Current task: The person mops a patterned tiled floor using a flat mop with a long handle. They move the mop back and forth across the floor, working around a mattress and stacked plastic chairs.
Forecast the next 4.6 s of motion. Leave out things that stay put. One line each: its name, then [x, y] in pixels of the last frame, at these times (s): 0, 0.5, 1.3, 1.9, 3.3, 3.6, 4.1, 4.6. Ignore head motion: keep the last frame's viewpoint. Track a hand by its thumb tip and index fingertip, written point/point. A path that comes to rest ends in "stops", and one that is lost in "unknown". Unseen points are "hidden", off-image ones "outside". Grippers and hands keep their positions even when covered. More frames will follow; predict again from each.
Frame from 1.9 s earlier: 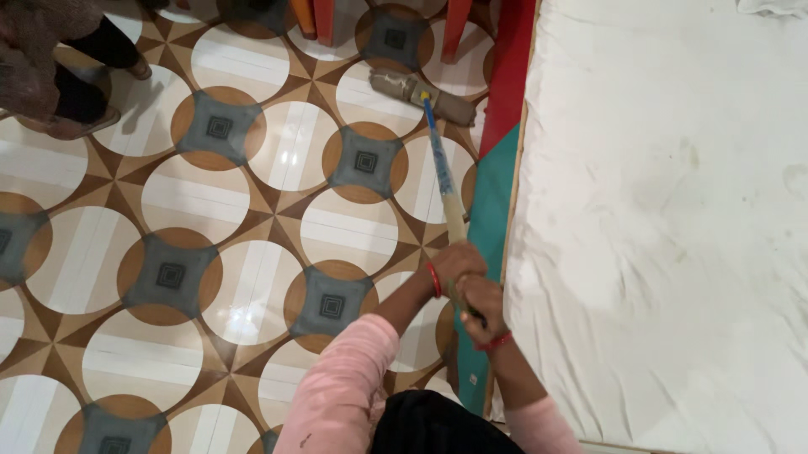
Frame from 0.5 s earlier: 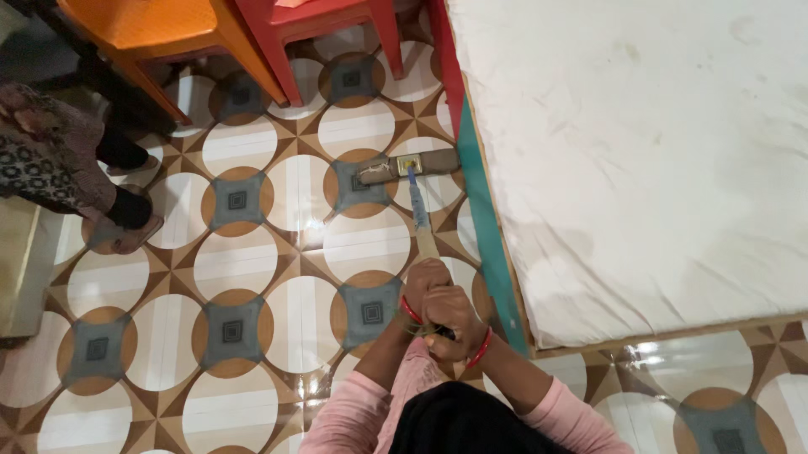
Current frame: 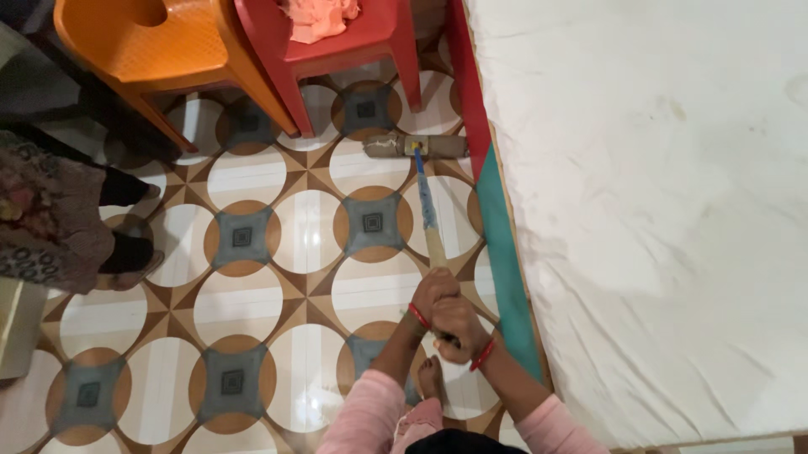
flat mop with long handle: [427, 206] [434, 211] [469, 349] [454, 225] [454, 322] [459, 256] [488, 186] [498, 267]
left hand: [461, 301]/[452, 298] [481, 308]/[467, 296] [537, 431]/[520, 414] [516, 314]/[502, 305] [512, 421]/[500, 412] [520, 375]/[505, 368] [537, 289]/[527, 283] [554, 381]/[543, 370]
right hand: [441, 344]/[449, 334] [468, 331]/[476, 327] outside [499, 354]/[511, 346] outside [505, 433]/[517, 424] [534, 323]/[544, 315] [559, 441]/[573, 431]

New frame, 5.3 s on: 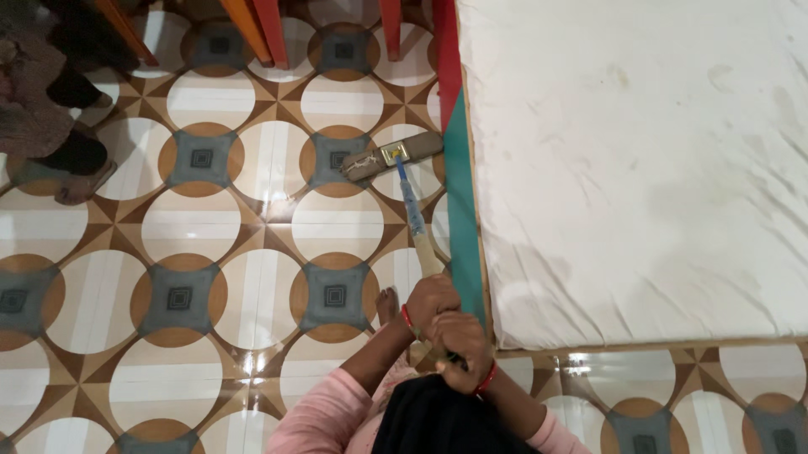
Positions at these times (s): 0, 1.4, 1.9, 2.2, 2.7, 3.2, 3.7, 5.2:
flat mop with long handle: [412, 208] [426, 272] [420, 279] [423, 209] [416, 136] [409, 224] [397, 259] [396, 226]
left hand: [459, 321]/[450, 310] [469, 382]/[456, 369] [473, 383]/[460, 370] [474, 324]/[462, 311] [461, 236]/[446, 230] [452, 340]/[445, 328] [447, 367]/[435, 350] [445, 335]/[435, 322]
right hand: [438, 359]/[448, 354] [447, 432]/[462, 428] outside/[465, 446] [456, 368]/[470, 362] [439, 257]/[455, 252] [430, 376]/[443, 370] [413, 419]/[433, 412] [427, 374]/[437, 364]

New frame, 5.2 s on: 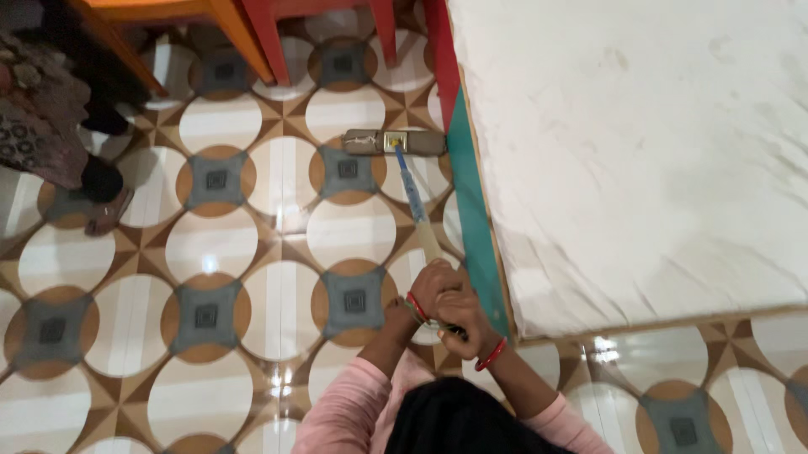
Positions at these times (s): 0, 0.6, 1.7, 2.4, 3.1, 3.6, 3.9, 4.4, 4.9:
flat mop with long handle: [412, 195] [430, 220] [411, 178] [420, 250] [424, 114] [416, 179] [430, 241] [434, 230] [427, 118]
left hand: [463, 303]/[453, 291] [471, 330]/[462, 320] [445, 285]/[434, 282] [461, 349]/[447, 345] [458, 215]/[446, 211] [451, 284]/[441, 280] [477, 351]/[471, 336] [486, 337]/[473, 332] [465, 224]/[455, 220]
right hand: [447, 335]/[456, 326] [442, 384]/[454, 372] [431, 323]/[438, 310] [442, 415]/[450, 400] [444, 244]/[450, 236] [440, 319]/[446, 309] [463, 396]/[474, 383] [469, 395]/[476, 382] [447, 244]/[459, 235]

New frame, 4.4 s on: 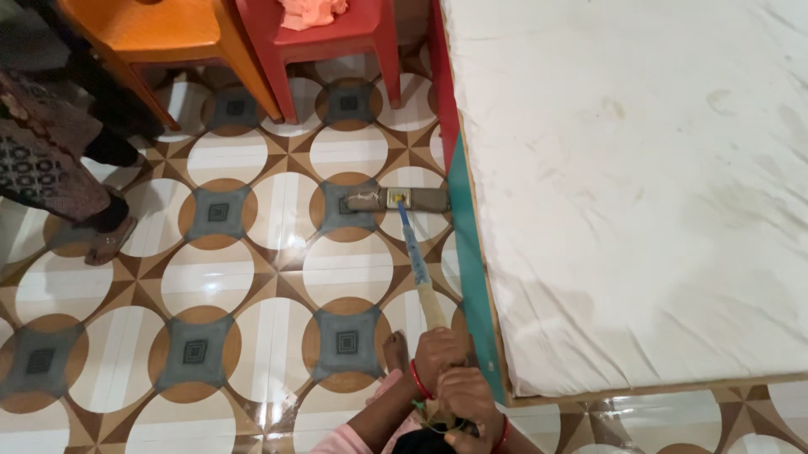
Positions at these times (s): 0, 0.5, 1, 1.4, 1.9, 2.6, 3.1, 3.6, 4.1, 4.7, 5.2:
flat mop with long handle: [415, 256] [410, 146] [425, 183] [451, 274] [441, 303] [429, 149] [447, 249] [428, 310] [403, 192] [411, 197] [432, 312]
left hand: [470, 367]/[457, 363] [450, 251]/[439, 246] [467, 293]/[457, 285] [514, 383]/[498, 366] [511, 409]/[498, 400] [469, 256]/[458, 250] [493, 367]/[482, 351] [492, 403]/[471, 401] [443, 305]/[432, 299] [448, 300]/[437, 294] [497, 412]/[483, 395]
right hand: [448, 431]/[457, 416] [429, 270]/[442, 261] [456, 320]/[465, 312] [508, 433]/[525, 419] outside [454, 279]/[464, 269] [479, 409]/[492, 398] outside [415, 345]/[427, 335] [428, 332]/[440, 325] outside

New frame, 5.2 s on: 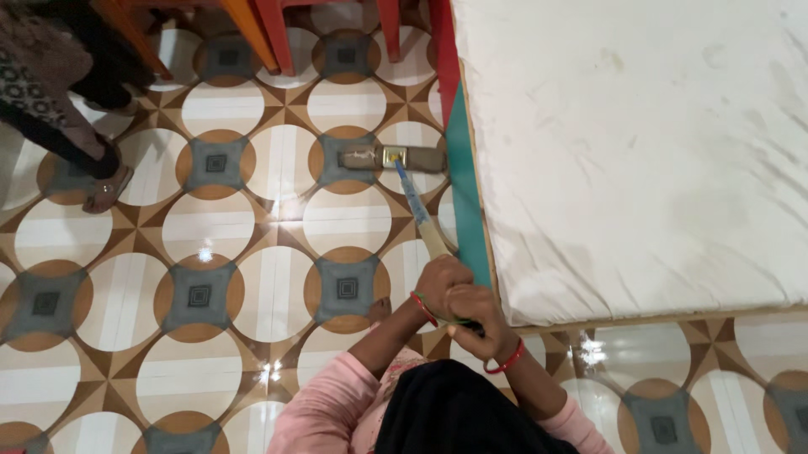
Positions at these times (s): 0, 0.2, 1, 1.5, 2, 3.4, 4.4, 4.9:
flat mop with long handle: [415, 203] [420, 206] [408, 77] [407, 117] [381, 185] [401, 134] [394, 144] [386, 79]
left hand: [473, 302]/[461, 289] [472, 306]/[462, 295] [447, 176]/[437, 172] [451, 223]/[438, 215] [443, 286]/[431, 273] [438, 238]/[429, 234] [448, 262]/[439, 248] [420, 180]/[412, 177]
right hand: [453, 330]/[472, 323] [450, 336]/[465, 330] [432, 189]/[439, 180] [434, 236]/[442, 228] [411, 299]/[425, 296] [418, 260]/[428, 251] [420, 270]/[434, 273] [398, 194]/[407, 186]

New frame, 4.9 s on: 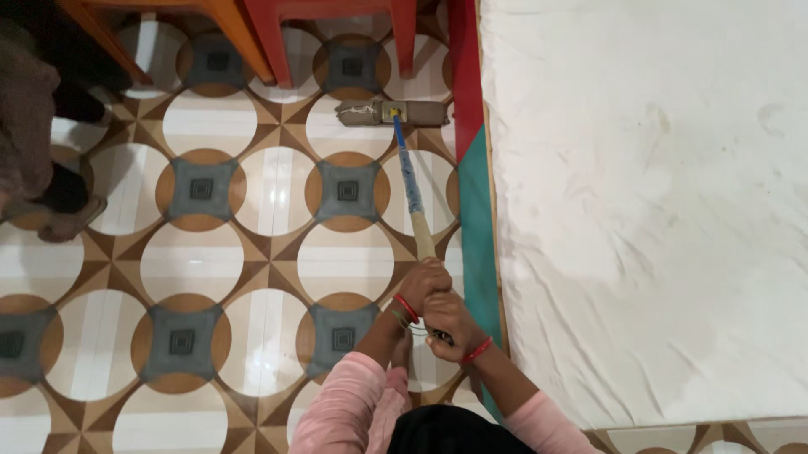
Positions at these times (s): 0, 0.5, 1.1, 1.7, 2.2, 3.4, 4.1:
flat mop with long handle: [410, 182] [405, 213] [426, 348] [401, 249] [401, 192] [427, 327] [426, 208]
left hand: [450, 296]/[440, 292] [447, 321]/[436, 315] [489, 449]/[478, 429] [449, 365]/[436, 360] [438, 296]/[426, 290] [495, 426]/[486, 420] [464, 321]/[452, 314]
right hand: [434, 342]/[444, 332] [437, 371]/[444, 360] outside [417, 439]/[434, 420] [418, 334]/[429, 325] outside [453, 367]/[460, 360]

